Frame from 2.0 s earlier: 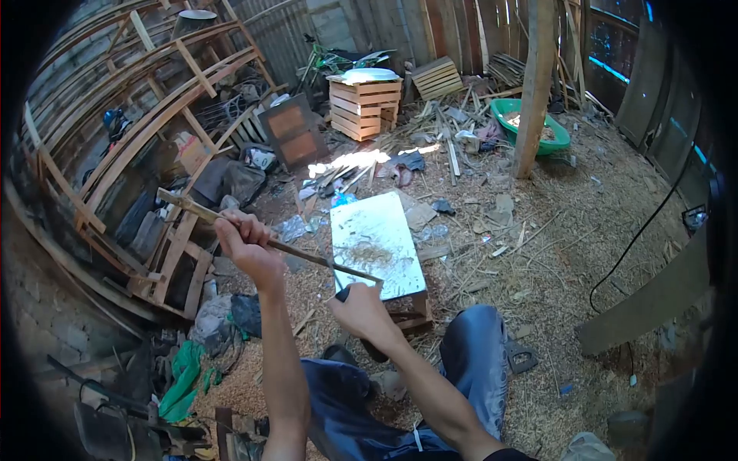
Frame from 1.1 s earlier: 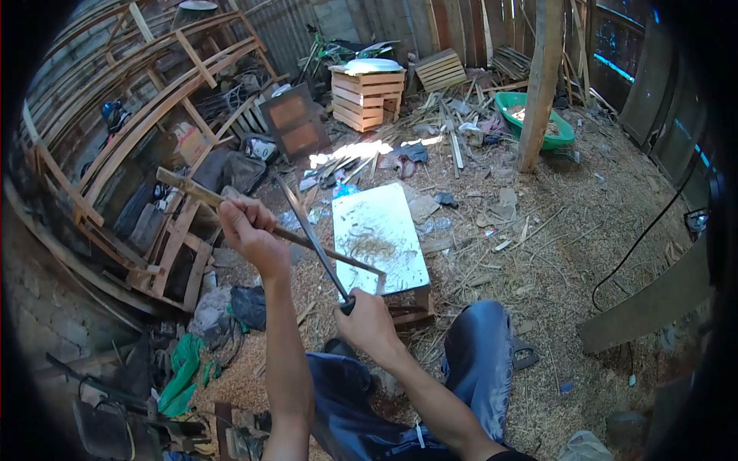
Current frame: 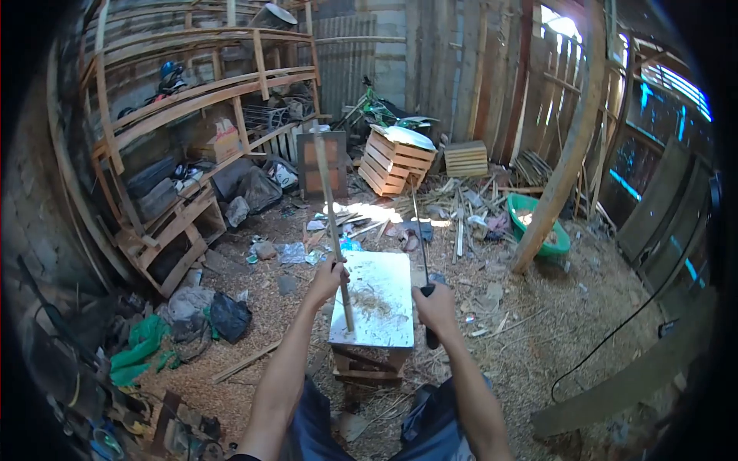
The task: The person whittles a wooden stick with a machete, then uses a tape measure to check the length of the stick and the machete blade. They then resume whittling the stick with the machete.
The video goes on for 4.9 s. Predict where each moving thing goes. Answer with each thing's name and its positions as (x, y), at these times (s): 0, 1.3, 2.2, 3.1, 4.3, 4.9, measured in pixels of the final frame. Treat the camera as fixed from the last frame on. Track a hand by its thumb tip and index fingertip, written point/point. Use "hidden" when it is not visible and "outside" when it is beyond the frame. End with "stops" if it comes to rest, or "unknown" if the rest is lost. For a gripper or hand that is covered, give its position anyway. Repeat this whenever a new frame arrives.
flat wooden stick: (334, 236) (374, 303) (374, 224) (353, 227) (358, 229) (341, 226)
black-handled machete: (424, 263) (417, 282) (410, 281) (382, 276) (393, 257) (365, 286)
left hand: (342, 263)/(346, 262) (367, 303)/(365, 307) (387, 273)/(376, 260) (354, 250)/(353, 241) (358, 249)/(356, 241) (346, 246)/(344, 240)
right hand: (415, 288)/(422, 299) (419, 307)/(430, 292) (399, 296)/(407, 314) (374, 303)/(383, 316) (371, 289)/(371, 301) (359, 309)/(365, 322)

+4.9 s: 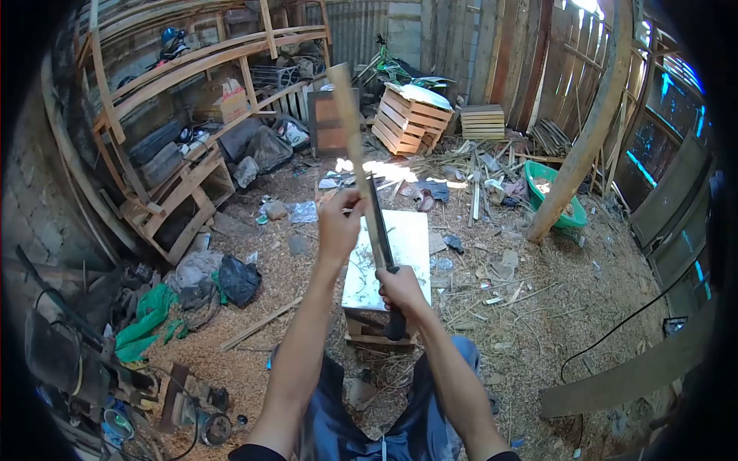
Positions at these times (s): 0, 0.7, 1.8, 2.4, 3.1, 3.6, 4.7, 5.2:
flat wooden stick: (360, 179) (334, 190) (336, 221) (320, 226) (322, 226) (323, 226) (334, 217) (307, 217)
black-handled machete: (384, 245) (383, 254) (372, 259) (353, 267) (369, 276) (377, 288) (364, 311) (375, 302)
left hand: (366, 201)/(363, 194) (342, 197)/(344, 194) (277, 178)/(302, 205) (257, 177)/(280, 199) (257, 180)/(283, 202) (259, 177)/(284, 201) (289, 170)/(307, 197) (256, 184)/(286, 177)
right hand: (377, 271)/(383, 286) (374, 278)/(383, 292) (365, 290)/(370, 307) (355, 302)/(365, 312) (365, 305)/(375, 312) (375, 315)/(382, 321) (365, 321)/(373, 327) (370, 329)/(379, 341)

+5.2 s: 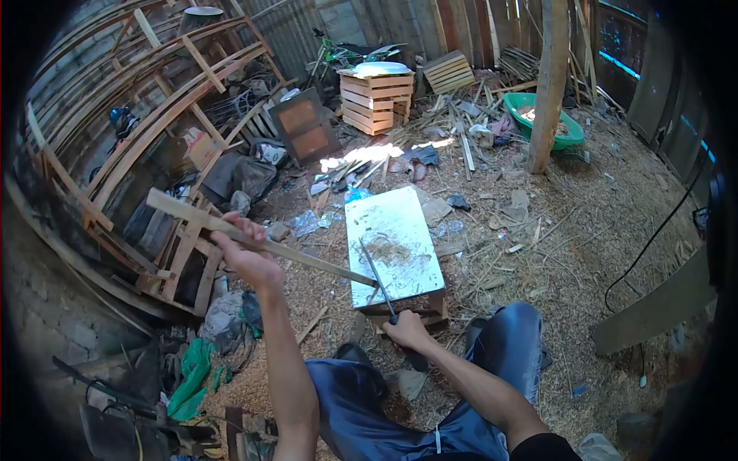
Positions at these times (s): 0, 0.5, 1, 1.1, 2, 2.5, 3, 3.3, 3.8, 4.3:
flat wooden stick: (268, 244) (271, 231) (272, 228) (274, 224) (261, 236) (255, 226) (248, 234) (258, 241) (266, 248) (266, 251)
black-handled machete: (384, 294) (384, 290) (384, 281) (382, 281) (357, 278) (334, 257) (329, 262) (323, 261) (341, 270) (356, 290)
left hand: (210, 233)/(234, 215) (243, 216)/(241, 204) (257, 217)/(246, 205) (264, 217)/(250, 201) (212, 217)/(226, 209) (226, 222)/(253, 218) (218, 222)/(242, 219) (216, 229)/(242, 227) (203, 234)/(228, 231) (199, 238)/(224, 233)
right hand: (387, 323)/(400, 332) (384, 317)/(398, 321) (380, 307)/(389, 316) (378, 307)/(388, 315) (363, 309)/(375, 320) (349, 278)/(350, 303) (347, 279)/(350, 314) (338, 281)/(347, 306) (348, 287)/(355, 311) (355, 288)/(365, 310)

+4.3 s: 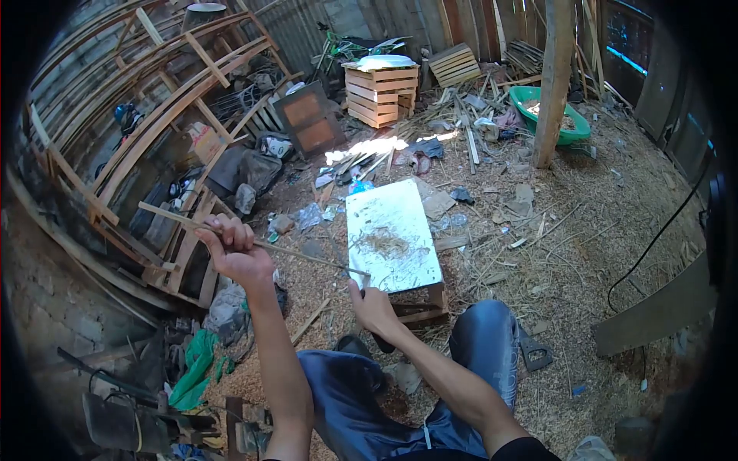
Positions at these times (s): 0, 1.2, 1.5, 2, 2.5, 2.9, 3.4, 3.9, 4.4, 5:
flat wooden stick: (258, 243) (251, 245) (250, 245) (248, 259) (248, 247) (298, 199) (332, 236) (326, 256) (316, 204) (288, 221)
black-handled machete: (352, 282) (362, 283) (376, 278) (369, 283) (365, 275) (393, 237) (431, 210) (403, 217) (413, 223) (372, 240)
left hand: (194, 231)/(218, 226) (193, 233)/(216, 230) (191, 235)/(214, 230) (178, 254)/(205, 254) (216, 225)/(228, 216) (330, 222)/(326, 221) (336, 238)/(337, 235) (345, 263)/(331, 253) (264, 211)/(294, 205) (272, 209)/(296, 217)
right hand: (350, 281)/(361, 303) (362, 290)/(373, 306) (374, 289)/(382, 307) (375, 292)/(386, 310) (368, 286)/(375, 312) (389, 251)/(396, 280) (410, 252)/(432, 250) (412, 258)/(428, 252) (388, 267)/(404, 271) (362, 284)/(378, 289)

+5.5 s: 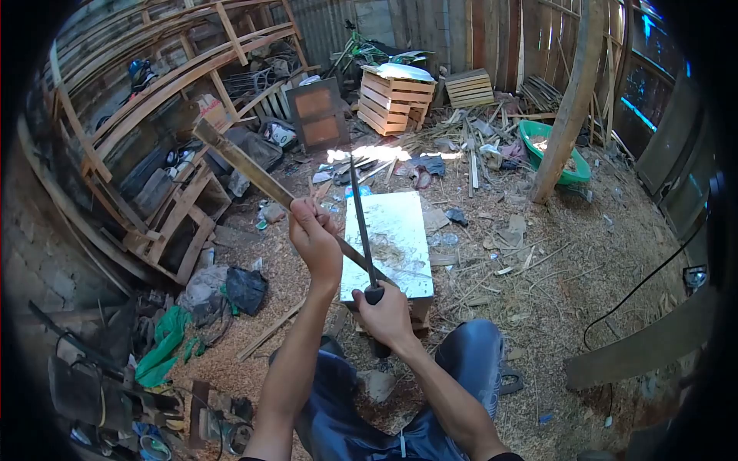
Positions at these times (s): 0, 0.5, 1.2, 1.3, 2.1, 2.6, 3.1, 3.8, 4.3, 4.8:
flat wooden stick: (307, 214) (305, 230) (303, 226) (300, 227) (299, 232) (299, 226) (291, 220) (285, 231) (287, 237) (281, 234)
black-handled machete: (367, 250) (362, 258) (356, 257) (352, 255) (360, 270) (365, 276) (373, 273) (348, 277) (342, 271) (361, 264)
left hand: (292, 202)/(315, 218) (288, 211)/(308, 232) (275, 220)/(307, 230) (268, 218)/(301, 226) (261, 219)/(293, 229) (264, 214)/(295, 225) (259, 210)/(291, 223) (253, 221)/(281, 225) (258, 230)/(286, 232) (252, 226)/(281, 231)
right hand: (356, 292)/(368, 298) (356, 297)/(369, 300) (350, 298)/(360, 300) (349, 298)/(358, 300) (357, 296)/(366, 303) (364, 302)/(372, 305) (373, 304)/(381, 312) (359, 292)/(364, 320) (355, 289)/(357, 313) (368, 282)/(369, 307)

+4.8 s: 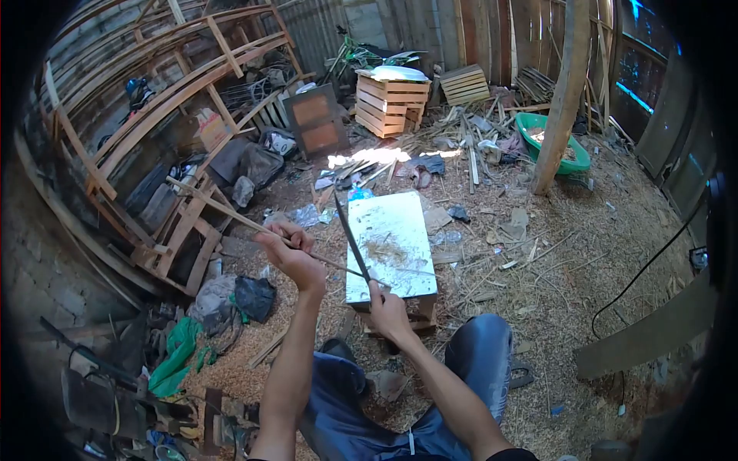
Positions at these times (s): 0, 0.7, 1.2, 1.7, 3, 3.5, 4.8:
flat wooden stick: (281, 240) (287, 235) (288, 232) (285, 237) (324, 192) (342, 243) (380, 265)
black-handled machete: (362, 265) (344, 271) (344, 275) (380, 282) (395, 256) stops
left hand: (253, 234)/(281, 237) (257, 228)/(285, 233) (256, 222)/(284, 229) (251, 225)/(277, 230) (326, 219)/(319, 211) (346, 247)/(342, 242) (361, 276)/(365, 265)
right hand: (369, 283)/(373, 306) (362, 292)/(370, 313) (363, 296)/(368, 313) (384, 293)/(386, 316) (413, 280)/(427, 268) (439, 210)/(443, 192) (428, 258)/(427, 251)

